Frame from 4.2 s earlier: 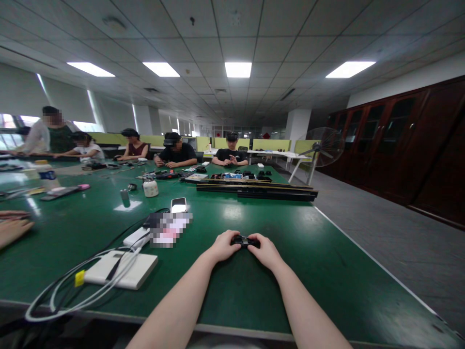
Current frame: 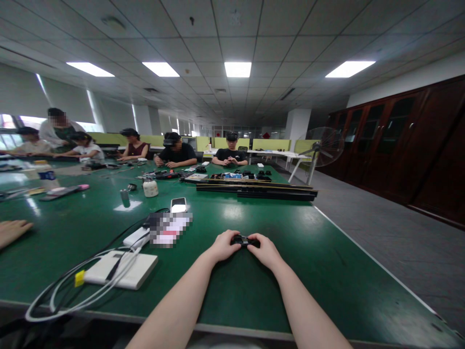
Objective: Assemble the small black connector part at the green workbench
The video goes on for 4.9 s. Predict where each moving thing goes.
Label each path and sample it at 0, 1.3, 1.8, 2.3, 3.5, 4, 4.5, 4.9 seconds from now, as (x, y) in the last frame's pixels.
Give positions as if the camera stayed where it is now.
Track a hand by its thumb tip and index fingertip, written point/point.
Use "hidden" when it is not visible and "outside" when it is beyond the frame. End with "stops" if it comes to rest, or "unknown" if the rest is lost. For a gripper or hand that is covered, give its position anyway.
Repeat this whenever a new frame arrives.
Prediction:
small silver-tipped connector insert: (247, 241) (246, 241) (247, 241) (247, 243) (249, 233) (250, 232) (252, 231) (254, 229)
right hand: (250, 246)/(247, 239) (250, 246)/(248, 240) (250, 246)/(247, 239) (248, 247)/(247, 240) (249, 237)/(248, 230) (250, 235)/(249, 229) (252, 234)/(251, 227) (254, 233)/(253, 226)

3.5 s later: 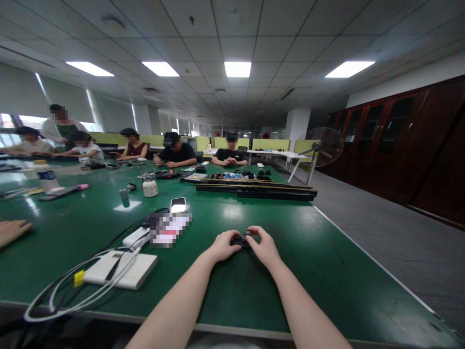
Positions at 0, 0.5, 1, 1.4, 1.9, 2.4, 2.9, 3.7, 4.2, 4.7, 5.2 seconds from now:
small silver-tipped connector insert: (248, 233) (250, 232) (251, 231) (254, 229) (257, 228) (261, 226) (261, 226) (246, 237) (245, 243) stops
right hand: (248, 236)/(248, 230) (250, 235)/(249, 228) (252, 234)/(251, 227) (253, 233)/(252, 226) (256, 230)/(256, 224) (260, 228)/(259, 222) (261, 228)/(260, 222) (247, 241)/(244, 235) (246, 246)/(243, 241) (249, 243)/(246, 235) (250, 244)/(246, 238)

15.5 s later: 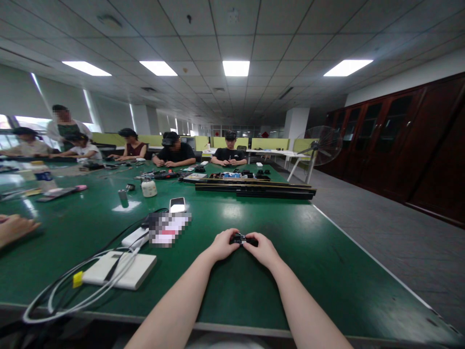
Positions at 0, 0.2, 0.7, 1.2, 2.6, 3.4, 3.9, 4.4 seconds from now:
small silver-tipped connector insert: (245, 240) (245, 241) (245, 241) (245, 241) (250, 234) (255, 232) (256, 230) (258, 229)
right hand: (245, 244)/(245, 238) (246, 246)/(245, 239) (245, 245)/(245, 240) (246, 245)/(245, 241) (252, 237)/(249, 231) (256, 234)/(252, 227) (257, 233)/(253, 226) (259, 232)/(256, 225)

